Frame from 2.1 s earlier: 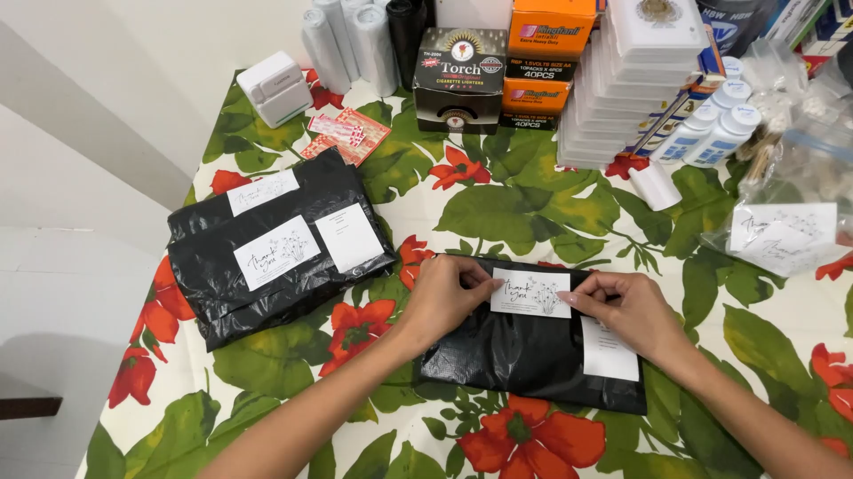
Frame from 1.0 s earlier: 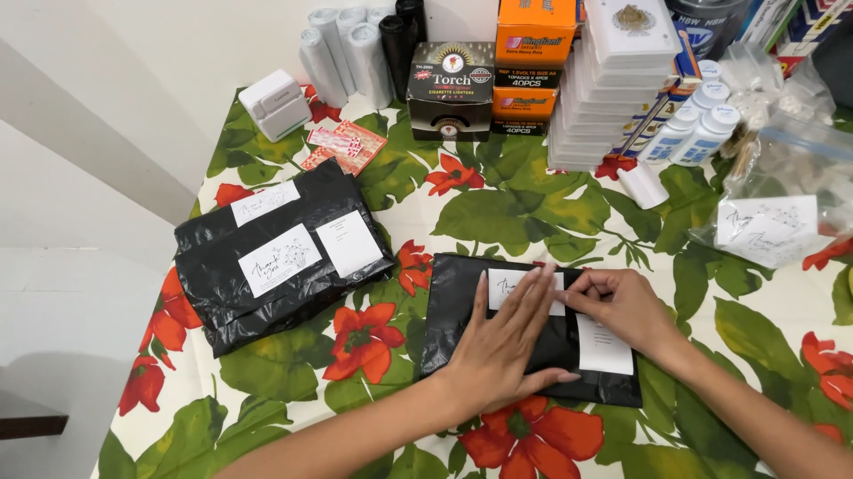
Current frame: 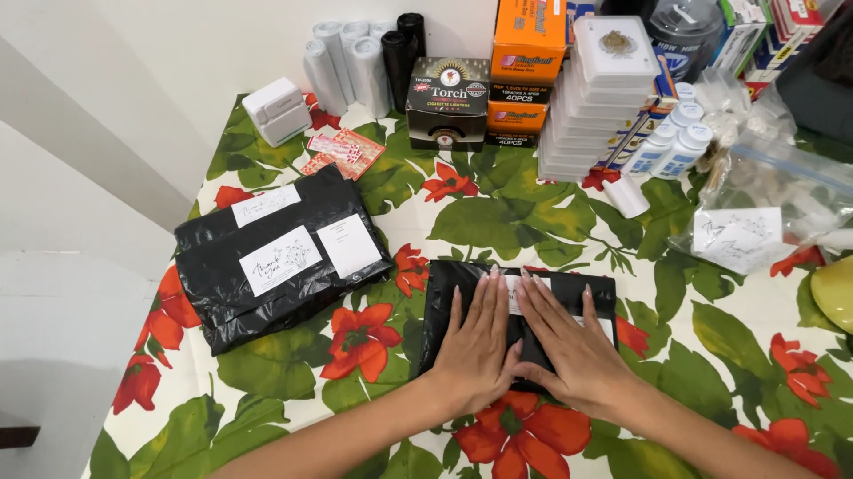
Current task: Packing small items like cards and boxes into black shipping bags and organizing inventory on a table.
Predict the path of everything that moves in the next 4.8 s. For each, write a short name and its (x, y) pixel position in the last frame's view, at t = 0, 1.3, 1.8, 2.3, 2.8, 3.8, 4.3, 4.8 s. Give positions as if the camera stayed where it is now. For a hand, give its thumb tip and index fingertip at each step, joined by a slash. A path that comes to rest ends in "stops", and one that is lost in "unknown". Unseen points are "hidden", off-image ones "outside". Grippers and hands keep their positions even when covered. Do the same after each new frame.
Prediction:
black shipping bag with white labels: (520, 330) (535, 353) (558, 330) (530, 178) (512, 170) (486, 265) (486, 265) (510, 257)
left hand: (521, 341)/(507, 284) (476, 288)/(453, 256) (482, 302)/(471, 282) (426, 99)/(416, 124) (394, 83)/(394, 96) (496, 254)/(485, 214) (494, 268)/(464, 211) (461, 279)/(403, 244)
right hand: (509, 367)/(518, 288) (588, 316)/(593, 300) (589, 302)/(605, 248) (628, 113)/(634, 113) (607, 114)/(620, 91) (495, 254)/(483, 226) (506, 253)/(502, 216) (548, 235)/(552, 220)

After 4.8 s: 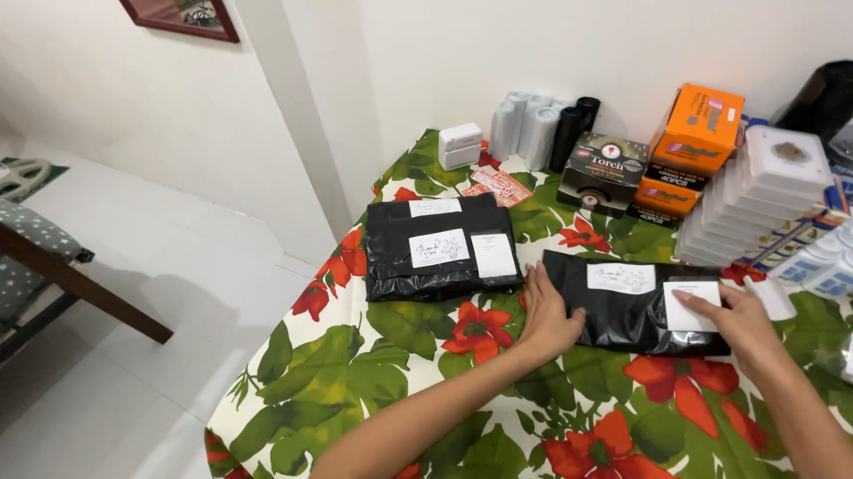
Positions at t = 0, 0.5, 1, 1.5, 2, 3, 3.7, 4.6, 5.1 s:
black shipping bag with white labels: (634, 305) (669, 244) (547, 221) (496, 205) (447, 231) (444, 238) stops
left hand: (583, 309)/(538, 266) (585, 248)/(576, 248) (552, 160)/(548, 154) (418, 211)/(421, 203) (391, 212)/(384, 216) (426, 192)/(386, 151) (652, 333)/(647, 255) (658, 349)/(654, 295) (670, 427)/(700, 368)
right hand: (678, 297)/(682, 288) (708, 225)/(711, 208) (574, 238)/(565, 237) (543, 156)/(555, 153) (501, 214)/(504, 217) (472, 210)/(490, 157) (676, 369)/(711, 311) (711, 394)/(717, 341) (767, 472)/(783, 411)

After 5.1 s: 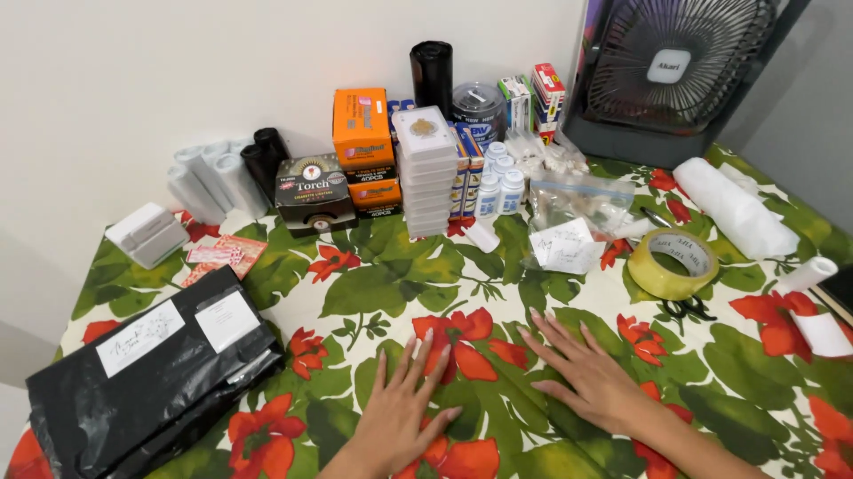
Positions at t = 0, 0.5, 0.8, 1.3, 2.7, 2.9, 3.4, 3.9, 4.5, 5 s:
bunch of curled white paper labels: (481, 236) (481, 236) (481, 236) (481, 236) (481, 236) (481, 236) (481, 236) (431, 257) (371, 307) (380, 304)
left hand: (459, 408)/(448, 347) (458, 411)/(449, 350) (457, 410)/(449, 350) (474, 427)/(464, 368) (478, 426)/(462, 365) (476, 423)/(462, 366) (478, 428)/(465, 368) (446, 408)/(436, 345) (364, 331)/(354, 311) (356, 331)/(352, 288)
right hand: (534, 386)/(521, 330) (560, 396)/(552, 336) (665, 412)/(679, 351) (484, 372)/(480, 305) (370, 341)/(350, 321) (372, 340)/(353, 321) (405, 280)/(403, 264) (435, 264)/(442, 263) (396, 317)/(385, 278) (401, 308)/(404, 281)

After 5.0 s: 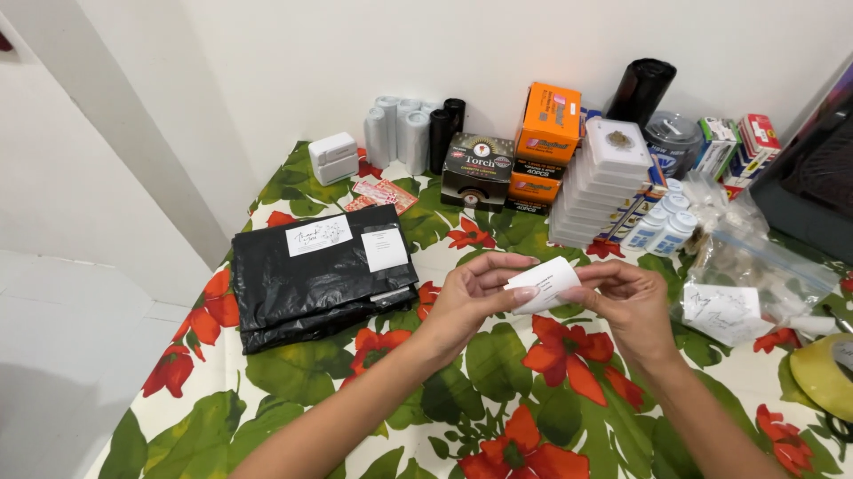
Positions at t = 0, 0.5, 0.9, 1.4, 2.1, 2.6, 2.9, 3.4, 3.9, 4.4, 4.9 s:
left hand: (535, 297)/(532, 260) (523, 277)/(518, 254) (512, 269)/(500, 225) (520, 281)/(502, 243) (503, 270)/(504, 253) (500, 265)/(494, 241) (521, 279)/(501, 240) (513, 272)/(501, 252) (522, 277)/(505, 246) (527, 281)/(507, 246) (517, 278)/(499, 250)
right hand: (561, 296)/(571, 273) (556, 284)/(561, 270) (559, 287)/(559, 276) (555, 293)/(556, 280) (560, 292)/(564, 277) (568, 289)/(575, 273) (565, 290)/(570, 275) (575, 285)/(579, 270) (577, 297)/(582, 274) (577, 292)/(575, 271) (598, 274)/(600, 240)

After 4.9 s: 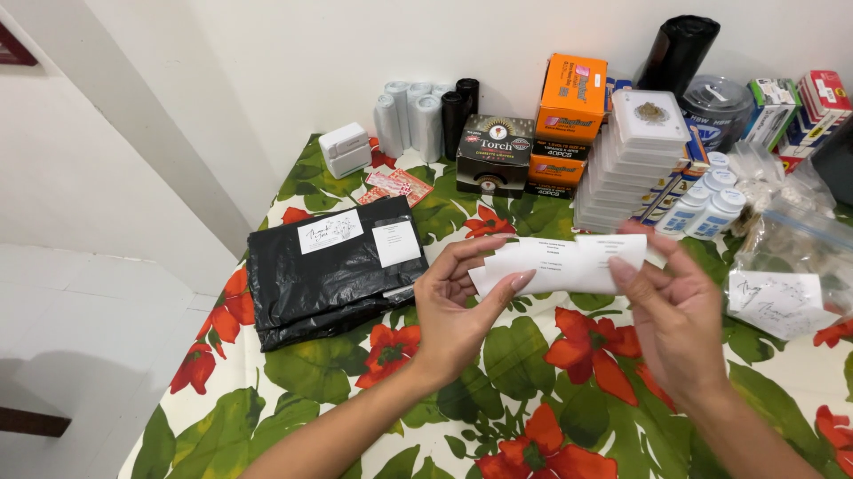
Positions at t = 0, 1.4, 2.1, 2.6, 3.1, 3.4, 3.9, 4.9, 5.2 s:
bunch of curled white paper labels: (553, 265) (556, 278) (549, 281) (554, 284) (555, 288) (553, 285) (523, 256) (544, 277) (540, 278)
single white printed label: hidden hidden hidden hidden hidden hidden (649, 245) (587, 267) (572, 273)
left hand: (523, 276)/(503, 246) (545, 295)/(532, 273) (539, 289)/(531, 270) (538, 290)/(540, 264) (538, 293)/(542, 264) (537, 287)/(537, 268) (507, 261)/(504, 244) (535, 281)/(521, 252) (538, 285)/(525, 256)
right hand: (618, 268)/(622, 229) (600, 287)/(597, 281) (585, 292)/(586, 289) (588, 296)/(586, 288) (588, 300)/(587, 293) (585, 300)/(585, 290) (666, 250)/(683, 186) (581, 279)/(591, 269) (580, 278)/(584, 274)

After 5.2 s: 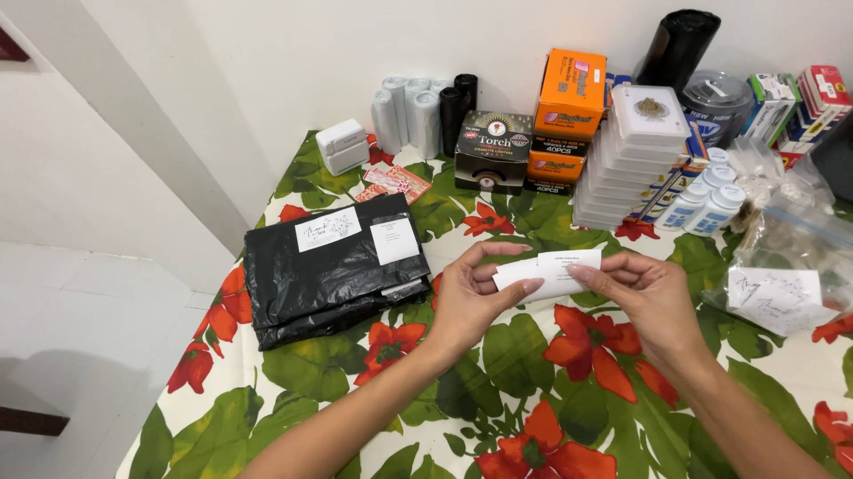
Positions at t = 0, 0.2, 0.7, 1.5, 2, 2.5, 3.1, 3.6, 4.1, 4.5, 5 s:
bunch of curled white paper labels: (538, 275) (519, 269) (520, 223) (526, 227) stops
single white printed label: (570, 270) (578, 265) (568, 281) (570, 294) (571, 292) (572, 290) (569, 293) (569, 291) (570, 297) (559, 289) (534, 308)
left hand: (536, 282)/(524, 253) (522, 272)/(510, 245) (515, 212)/(517, 202) (667, 438)/(664, 438) unknown
right hand: (579, 275)/(583, 271) (583, 257)/(586, 247) (571, 279)/(569, 257) (568, 279)/(564, 270) (571, 279)/(566, 270) (571, 279)/(566, 269) (572, 280)/(566, 271) (571, 282)/(566, 273) (572, 284)/(566, 275) (569, 277)/(564, 260) (558, 300)/(550, 274)

